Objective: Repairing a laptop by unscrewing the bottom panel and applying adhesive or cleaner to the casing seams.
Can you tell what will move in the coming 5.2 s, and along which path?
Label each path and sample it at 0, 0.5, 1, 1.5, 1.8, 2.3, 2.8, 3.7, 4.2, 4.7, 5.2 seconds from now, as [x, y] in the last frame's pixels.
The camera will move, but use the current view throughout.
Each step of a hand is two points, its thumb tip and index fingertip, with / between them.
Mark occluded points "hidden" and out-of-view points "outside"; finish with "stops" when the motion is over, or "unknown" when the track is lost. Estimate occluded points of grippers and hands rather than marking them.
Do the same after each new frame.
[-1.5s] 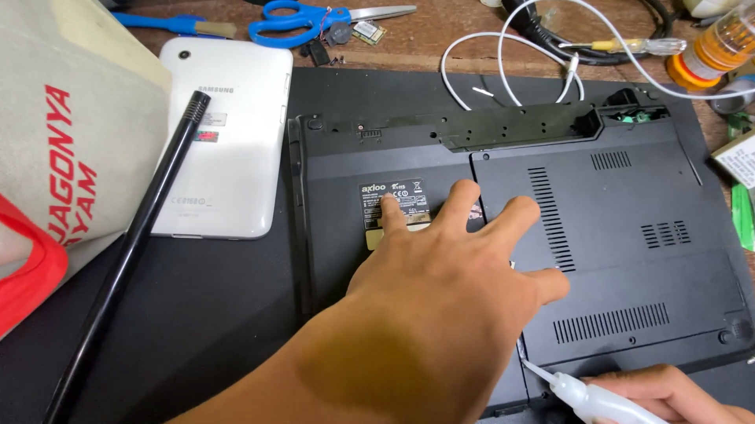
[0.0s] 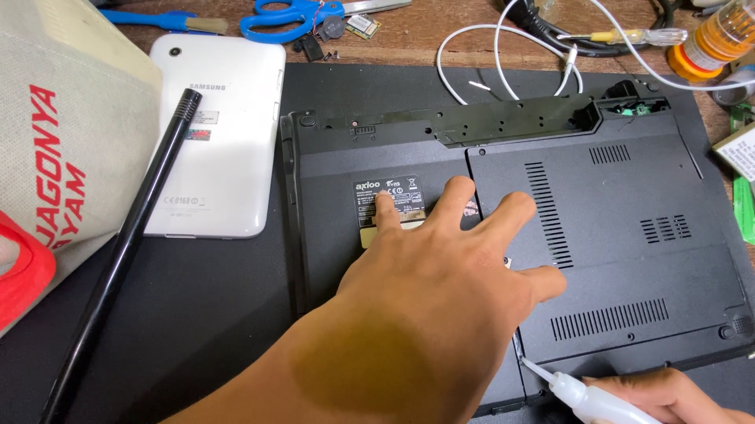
small white glue bottle: [592, 400] [591, 399] [591, 399] [591, 399] [588, 397] [655, 406] [667, 386] [574, 346] [576, 338] stops
left hand: [450, 382]/[518, 313] [457, 363]/[514, 313] [456, 365]/[507, 318] [469, 316]/[508, 313] [459, 322]/[506, 313] [428, 344]/[526, 295] [441, 342]/[526, 287] [432, 346]/[508, 278] stops
right hand: outside/[587, 373] outside/[595, 373] outside/[584, 375] outside/[558, 387] outside/[573, 378] [666, 414]/[640, 395] [678, 416]/[667, 371] [564, 362]/[571, 357] [567, 357]/[572, 351] stops

